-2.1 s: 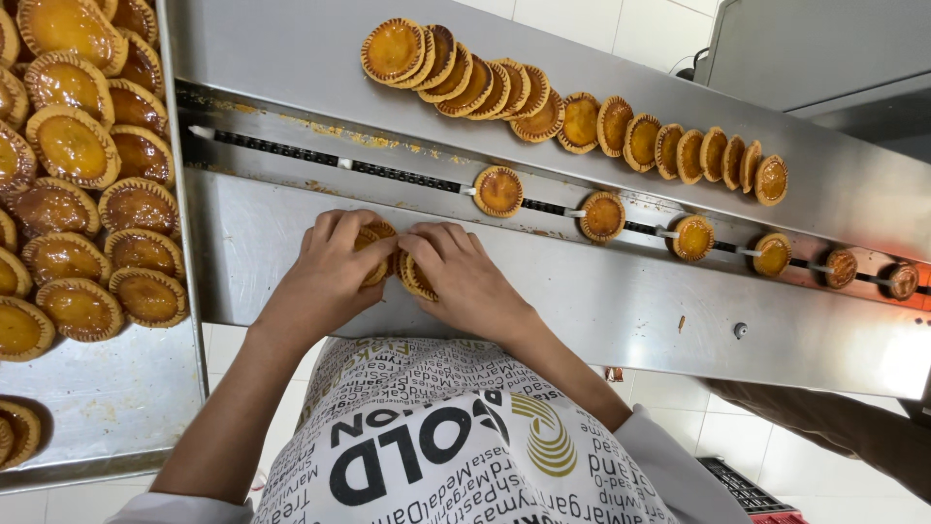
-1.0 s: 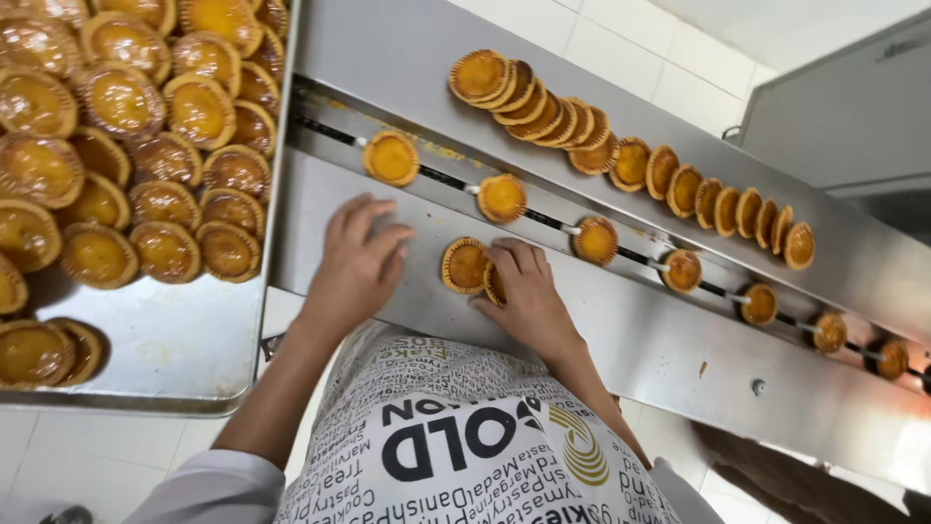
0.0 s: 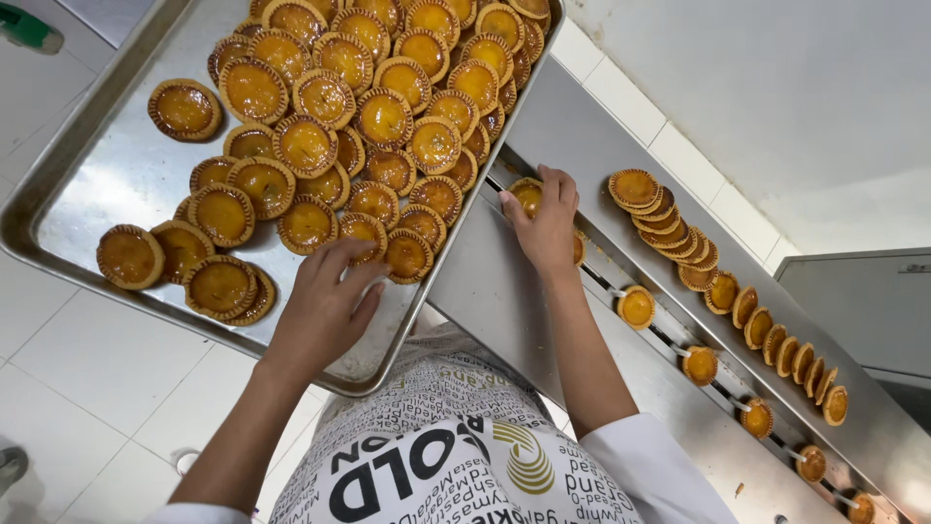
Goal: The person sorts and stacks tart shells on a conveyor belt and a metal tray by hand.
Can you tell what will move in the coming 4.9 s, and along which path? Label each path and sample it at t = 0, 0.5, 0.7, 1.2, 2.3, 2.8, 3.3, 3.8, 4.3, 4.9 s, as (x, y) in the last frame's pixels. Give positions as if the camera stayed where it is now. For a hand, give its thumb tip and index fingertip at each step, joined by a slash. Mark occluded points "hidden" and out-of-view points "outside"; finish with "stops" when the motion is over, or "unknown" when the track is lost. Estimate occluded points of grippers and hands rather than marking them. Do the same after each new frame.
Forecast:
stack of golden tarts: hidden (438, 139) (424, 129) (391, 113) (428, 43) (571, 219) (650, 294) (643, 286) (607, 253) hidden
stack of golden tarts: hidden (450, 107) (469, 104) (471, 90) (510, 18) (753, 316) (779, 402) (785, 410) (830, 425) (631, 288)
left hand: (378, 284)/(385, 272) (453, 168)/(447, 108) (453, 154)/(431, 91) (414, 143)/(400, 89) (445, 59)/(435, 3) (593, 213)/(577, 192) (646, 316)/(668, 279) (650, 310)/(658, 270) (616, 260)/(621, 238) (548, 296)/(549, 278)
right hand: (502, 195)/(538, 169) (464, 108)/(473, 114) (488, 93)/(493, 101) (455, 96)/(476, 53) (485, 23)/outside (775, 317)/(786, 299) (760, 397)/(790, 392) (761, 406)/(794, 401) (812, 409)/(841, 412) (608, 293)/(630, 275)

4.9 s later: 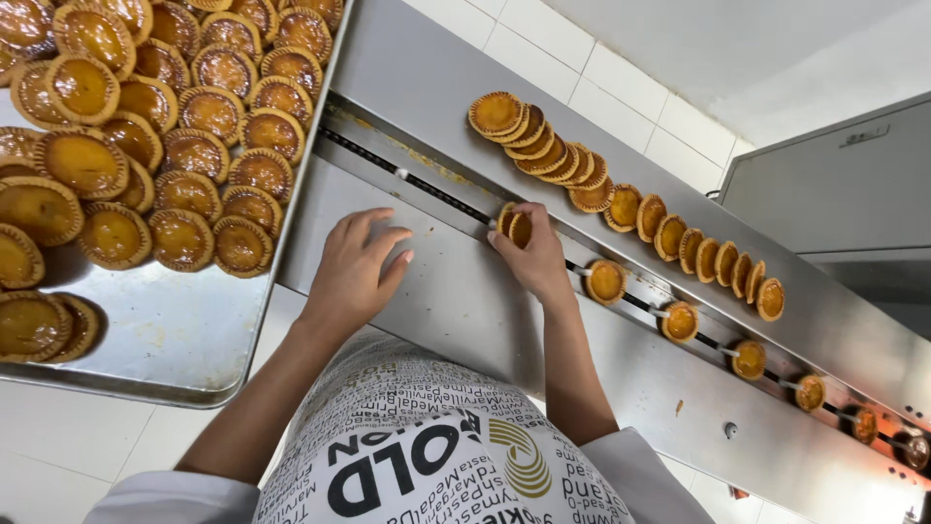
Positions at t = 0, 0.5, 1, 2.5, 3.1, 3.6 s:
stack of golden tarts: (515, 226) (503, 227) (474, 196) hidden hidden hidden
small stack of glazed tarts: hidden hidden hidden (368, 219) (382, 196) (327, 176)
small stack of glazed tarts: hidden hidden hidden (408, 225) (427, 200) (342, 268)
left hand: (408, 254)/(409, 235) (396, 260)/(401, 239) (404, 273)/(407, 252) (366, 246)/(383, 192) (379, 220)/(398, 167) (332, 216)/(350, 171)
right hand: (491, 236)/(515, 211) (480, 236)/(506, 210) (439, 203)/(479, 160) (390, 258)/(388, 201) (414, 230)/(422, 177) (337, 294)/(333, 239)

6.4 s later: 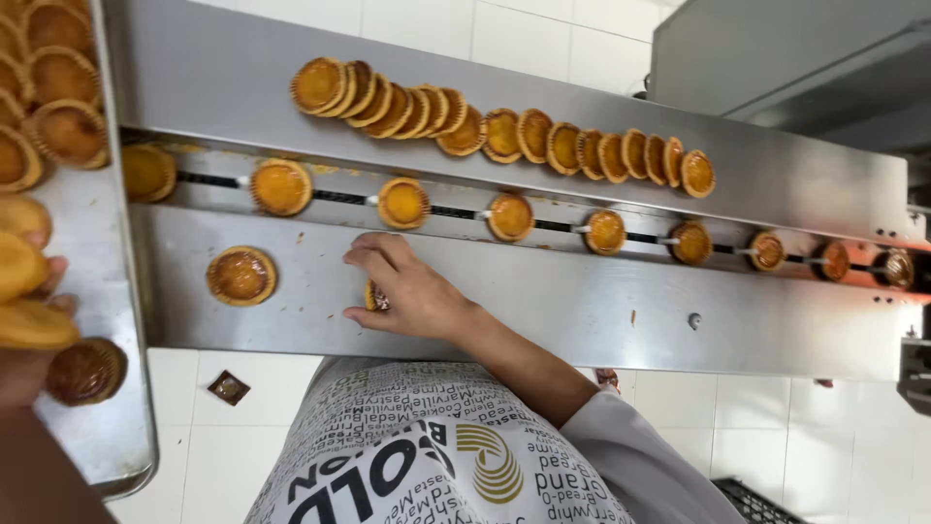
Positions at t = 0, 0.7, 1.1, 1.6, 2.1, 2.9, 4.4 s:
small stack of glazed tarts: hidden (329, 277) (418, 284) (392, 286) (355, 291) (564, 361) (564, 361)
small stack of glazed tarts: (380, 295) (359, 285) (448, 288) (476, 292) (400, 320) (520, 489) (520, 489)
dark browned tart: (84, 370) (84, 370) (84, 370) (84, 370) (84, 370) (353, 285) (365, 302)
left hand: outside/(1, 247) (352, 301)/(311, 253) (421, 319)/(422, 248) (384, 330)/(401, 263) (358, 336)/(352, 299) (209, 301)/(221, 272) (347, 291)/(352, 280)
right hand: (347, 314)/(347, 258) (393, 298)/(399, 242) (448, 314)/(460, 262) (475, 286)/(492, 265) (447, 292)/(444, 292) (357, 297)/(355, 251) (366, 240)/(364, 237)

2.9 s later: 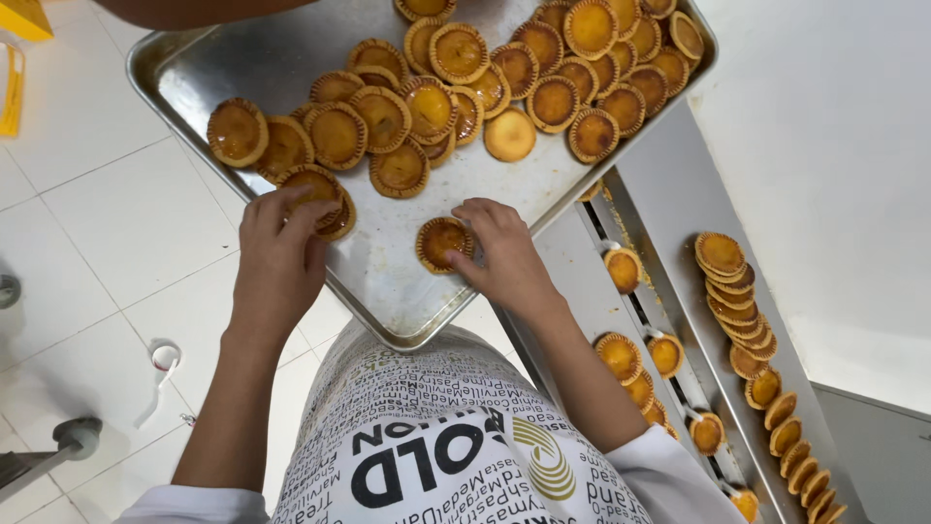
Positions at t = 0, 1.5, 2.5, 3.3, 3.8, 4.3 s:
dark browned tart: (444, 245) (460, 261) (288, 362) stops
stack of golden tarts: hidden hidden (420, 197) (413, 195) (402, 151) (386, 150)
stack of golden tarts: hidden hidden (498, 195) (512, 200) (584, 138) (519, 180)
left hand: (314, 235)/(331, 209) (441, 249)/(447, 239) (445, 242)/(478, 194) (430, 225)/(436, 196) (382, 100)/(421, 103) (406, 188)/(395, 130)
right hand: (449, 256)/(454, 211) (466, 201)/(464, 199) (477, 209)/(507, 172) (481, 215)/(505, 176) (536, 137)/(576, 96) (499, 210)/(505, 140)

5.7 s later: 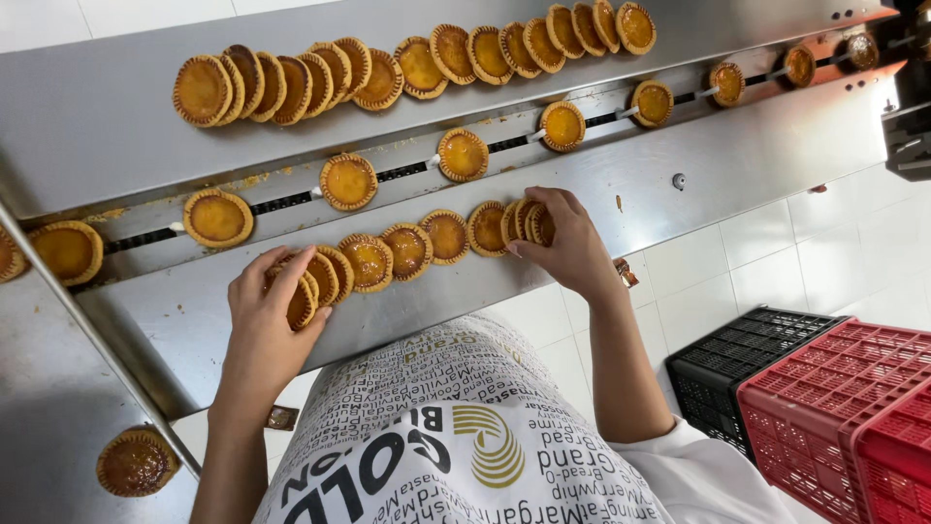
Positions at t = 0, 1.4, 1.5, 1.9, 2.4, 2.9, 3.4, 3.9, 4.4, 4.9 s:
dark browned tart: (137, 463) (137, 463) (137, 463) (137, 463) (137, 463) (137, 463) (137, 463) (224, 294) (215, 290) (468, 250)
stack of golden tarts: (298, 291) (440, 254) (459, 251) (641, 191) (675, 186) (698, 364) stops
stack of golden tarts: (529, 223) (571, 219) stops
stack of browned tarts: hidden hidden hidden hidden hidden (28, 522) (28, 522) (93, 352) outside (126, 346)
left hand: (321, 311)/(311, 243) (403, 254)/(416, 214) (400, 259)/(421, 219) (326, 267)/(340, 243) (313, 279)/(325, 262) (290, 287)/(297, 270) (209, 301)/(213, 280) (178, 362)/(132, 308) outside (180, 370)/(126, 315)
right hand: (513, 250)/(528, 193) (413, 296)/(426, 205) (442, 284)/(443, 210) (603, 205)/(652, 176) (639, 188)/(676, 159) (606, 172)/(627, 150) (328, 306)/(314, 283) (251, 320)/(215, 280) (245, 313)/(210, 261) (471, 281)/(475, 226)

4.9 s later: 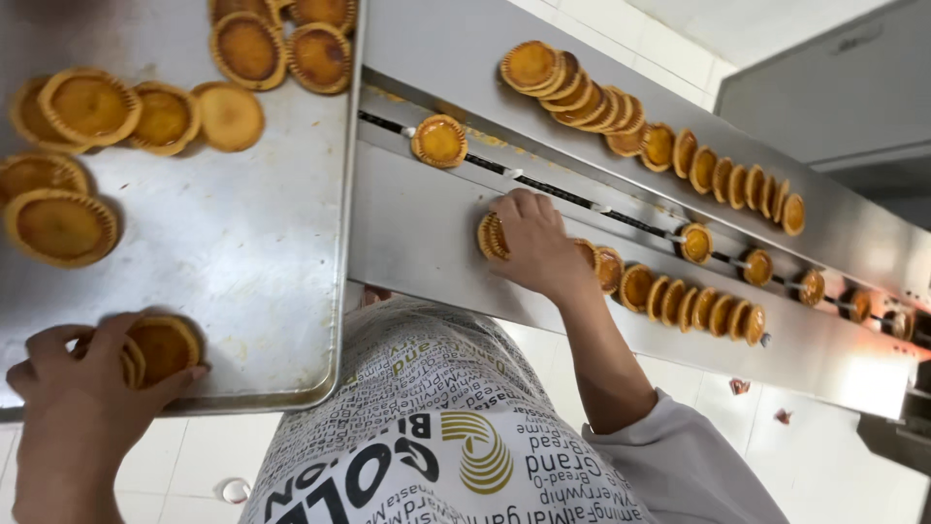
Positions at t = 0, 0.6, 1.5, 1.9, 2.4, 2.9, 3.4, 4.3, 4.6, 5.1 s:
dark browned tart: (496, 236) (496, 212) (719, 150) hidden hidden hidden hidden hidden hidden hidden
stack of browned tarts: (145, 354) (225, 328) (300, 298) (252, 301) (315, 286) (299, 303) (249, 322) (230, 327) (248, 322) (222, 320)
single glazed tart: hidden hidden (328, 274) (328, 274) (365, 271) (388, 274) (365, 284) (474, 189) (497, 189) hidden
left hand: (199, 375)/(137, 322) (200, 329)/(201, 278) (312, 332)/(287, 252) (287, 318)/(228, 256) (326, 319)/(324, 263) (327, 327)/(320, 267) (295, 340)/(243, 280) (245, 316)/(210, 288) (248, 312)/(226, 290) (108, 290)/(91, 259)
right hand: (492, 267)/(492, 212) (458, 240)/(457, 174) (677, 152)/(701, 130) (520, 184)/(518, 155) (366, 305)/(341, 250) (404, 300)/(390, 246) (370, 332)/(326, 267) (454, 222)/(468, 179) (419, 243)/(430, 199) (261, 334)/(237, 272)

